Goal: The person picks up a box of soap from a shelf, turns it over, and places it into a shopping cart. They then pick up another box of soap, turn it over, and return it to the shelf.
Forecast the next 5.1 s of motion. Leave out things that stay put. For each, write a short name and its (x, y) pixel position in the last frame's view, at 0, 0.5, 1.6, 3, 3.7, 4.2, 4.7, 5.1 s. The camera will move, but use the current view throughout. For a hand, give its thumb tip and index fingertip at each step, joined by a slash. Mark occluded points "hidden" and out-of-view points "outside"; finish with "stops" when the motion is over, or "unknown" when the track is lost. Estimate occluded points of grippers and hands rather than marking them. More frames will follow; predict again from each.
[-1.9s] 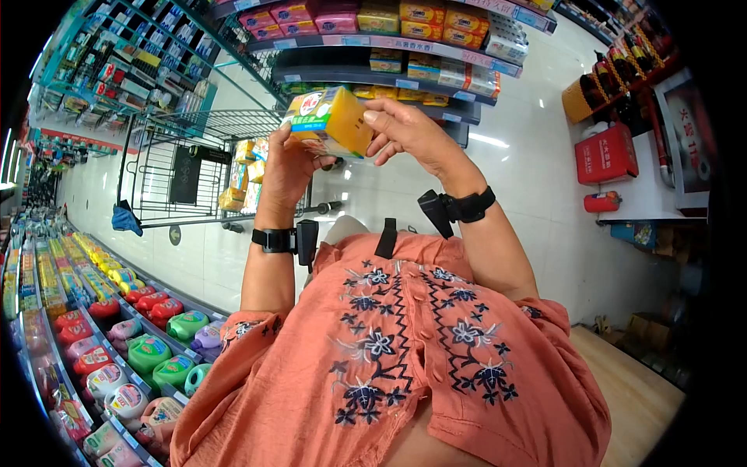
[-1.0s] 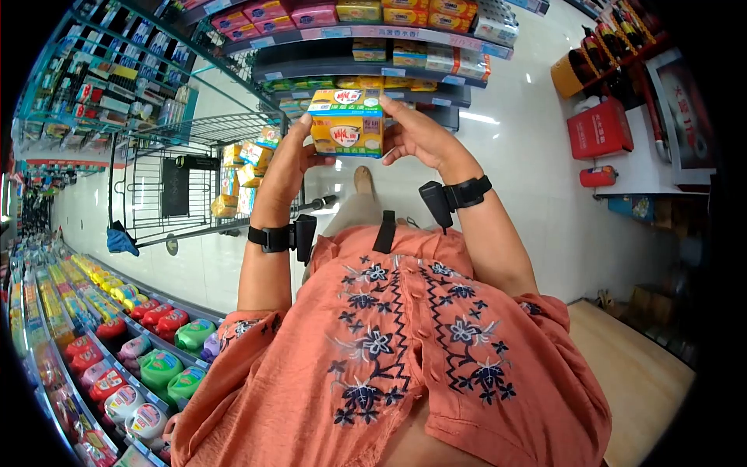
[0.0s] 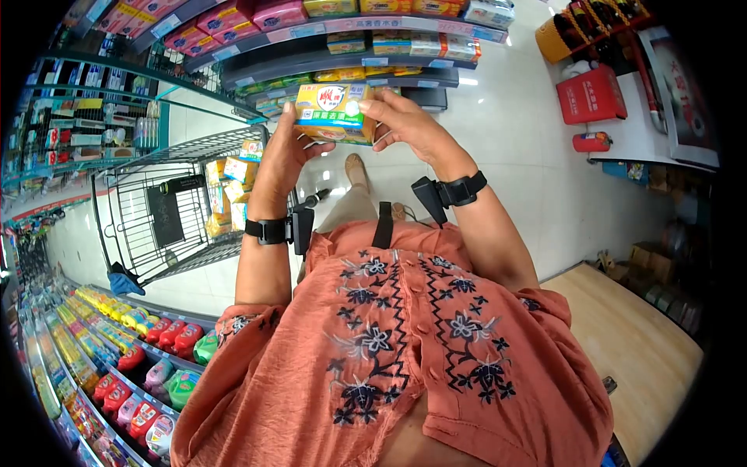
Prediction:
yellow soap pack with blue-green stripe: (335, 113) (339, 133) (341, 69) (352, 57) (350, 47) stops
left hand: (288, 103)/(319, 104) (289, 116)/(322, 113) (323, 70)/(325, 66) (331, 59)/(335, 56) (328, 45)/(333, 42) (338, 43)/(341, 41) (337, 51)/(335, 44) (327, 47)/(328, 43)
right hand: (363, 103)/(359, 105) (358, 155)/(374, 95) (356, 74)/(362, 74) (367, 68)/(360, 81) (362, 54)/(355, 61) (364, 49)/(356, 53) (360, 46)/(353, 48) (359, 39)/(351, 39)

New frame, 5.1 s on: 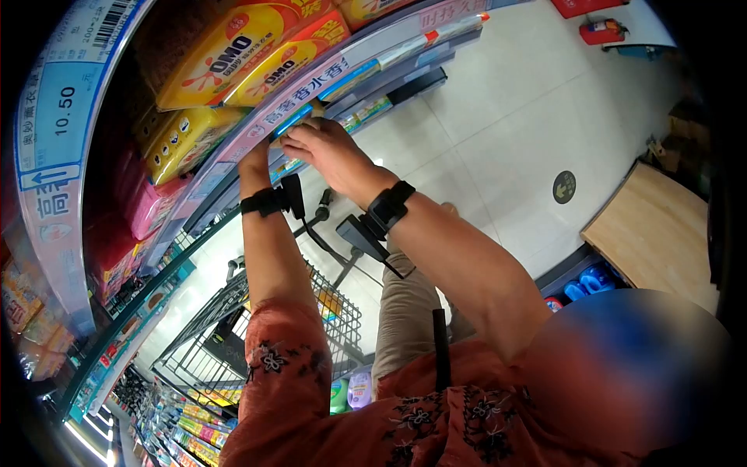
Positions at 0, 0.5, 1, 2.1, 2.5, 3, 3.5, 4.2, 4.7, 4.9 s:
left hand: (260, 123)/(256, 116) (265, 118)/(262, 112) (279, 143)/(253, 140) (327, 356)/(321, 344) (320, 356)/(319, 345) (284, 365)/(279, 356) (254, 343)/(256, 341) (292, 317)/(271, 307) stops
right hand: (291, 126)/(281, 128) (286, 115)/(279, 120) (363, 188)/(355, 186) (304, 359)/(304, 351) (295, 355)/(297, 345) (300, 355)/(303, 347) (299, 351)/(302, 342) (298, 346)/(302, 339) stops

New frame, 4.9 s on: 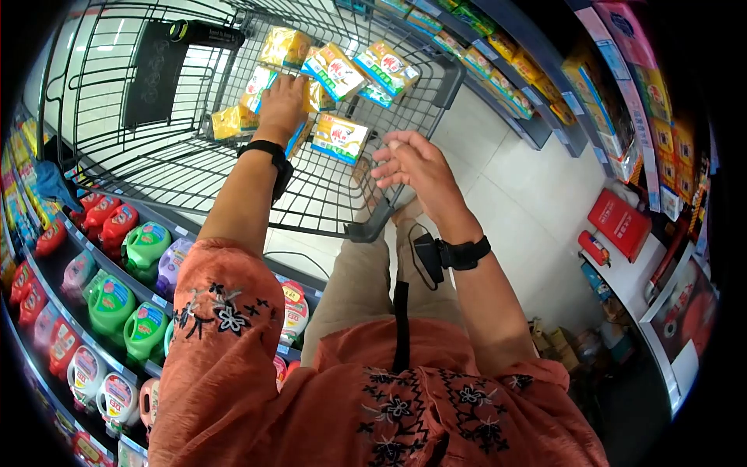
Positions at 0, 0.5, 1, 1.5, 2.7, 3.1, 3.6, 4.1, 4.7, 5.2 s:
yellow soap pack with blue-green stripe: (338, 138) (338, 138) (350, 141) (349, 150) (591, 160) (594, 160) (577, 152) (570, 150) (571, 124) (581, 113)
left hand: (301, 112)/(304, 78) (341, 154)/(351, 117) (341, 158)/(360, 115) (348, 169)/(331, 122) (564, 125)/(526, 101) (584, 136)/(557, 122) (558, 122)/(539, 124) (549, 118)/(533, 126) (537, 96)/(532, 106) (533, 81)/(539, 95)
right hand: (397, 142)/(384, 140) (398, 142)/(385, 141) (399, 142)/(385, 141) (419, 146)/(404, 139) (602, 164)/(576, 142) (598, 161)/(577, 140) (592, 146)/(565, 134) (586, 144)/(557, 134) (576, 143)/(568, 121) (588, 144)/(588, 117)

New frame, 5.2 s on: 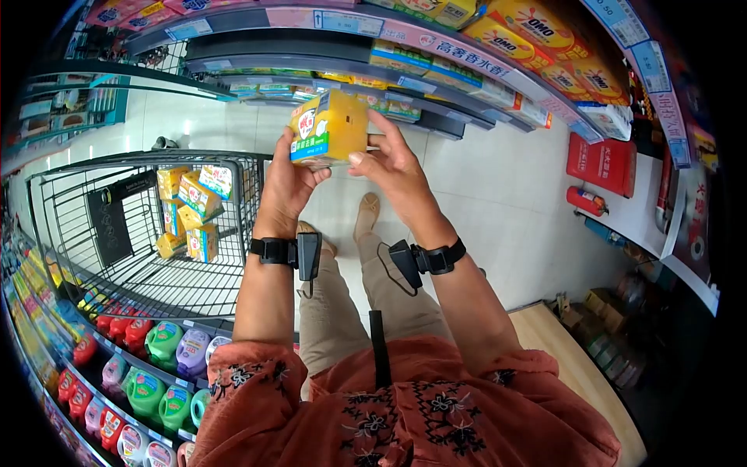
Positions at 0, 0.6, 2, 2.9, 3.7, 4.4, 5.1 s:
yellow soap pack with blue-green stripe: (328, 128) (312, 73) hidden hidden hidden hidden hidden
yellow soap pack with blue-green stripe: (202, 243) (202, 243) (202, 243) (202, 243) (189, 239) (150, 258) (158, 320)
left hand: (287, 129)/(316, 129) (274, 73)/(296, 73) (301, 74)/(298, 69) (172, 224)/(162, 217) (190, 230)/(184, 215) (137, 311)/(124, 283) (114, 362)/(135, 324)
right hand: (355, 156)/(370, 112) (341, 127)/(353, 104) (343, 187)/(340, 176) (222, 251)/(227, 247) (207, 249)/(214, 247) (181, 293)/(191, 264) (154, 381)/(159, 313)

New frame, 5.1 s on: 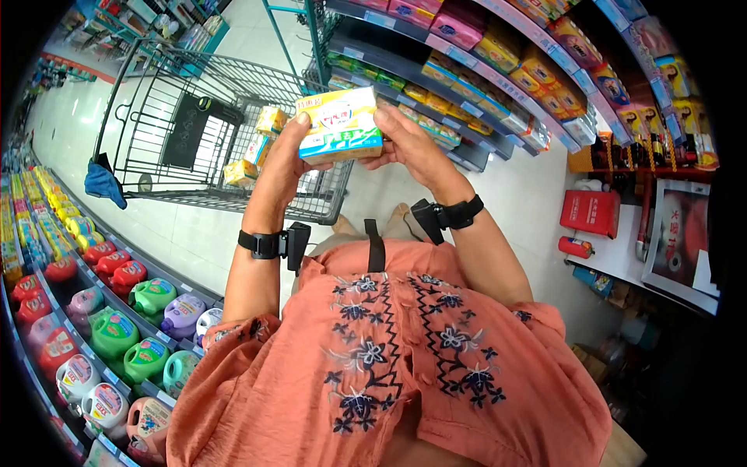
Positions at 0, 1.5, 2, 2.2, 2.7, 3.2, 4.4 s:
yellow soap pack with blue-green stripe: (338, 126) (335, 141) (338, 138) (336, 137) (331, 137) (324, 140) (305, 144)
left hand: (300, 113)/(322, 116) (285, 130)/(319, 148) (288, 134)/(308, 152) (286, 133)/(304, 153) (282, 133)/(302, 150) (276, 138)/(295, 138) (258, 138)/(289, 139)
right hand: (381, 113)/(365, 110) (376, 114)/(349, 143) (373, 117)/(342, 143) (370, 116)/(339, 142) (367, 117)/(336, 142) (359, 114)/(336, 144) (341, 127)/(328, 166)

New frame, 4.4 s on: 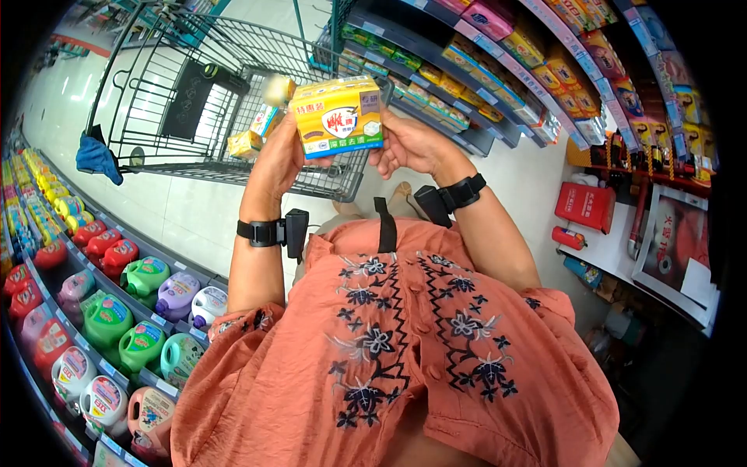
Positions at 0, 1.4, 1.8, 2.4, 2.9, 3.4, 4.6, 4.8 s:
yellow soap pack with blue-green stripe: (338, 117) (365, 123) (356, 122) (345, 124) (344, 128) (336, 124) (358, 137) (360, 140)
left hand: (291, 105)/(322, 110) (319, 123)/(321, 98) (312, 112)/(332, 107) (319, 119)/(323, 103) (325, 134)/(313, 99) (319, 139)/(308, 99) (335, 125)/(340, 125) (339, 132)/(330, 112)
right hand: (383, 102)/(364, 141) (402, 88)/(368, 93) (396, 101)/(372, 92) (377, 116)/(365, 109) (376, 132)/(367, 100) (366, 147)/(364, 97) (389, 123)/(376, 133) (397, 116)/(376, 127)

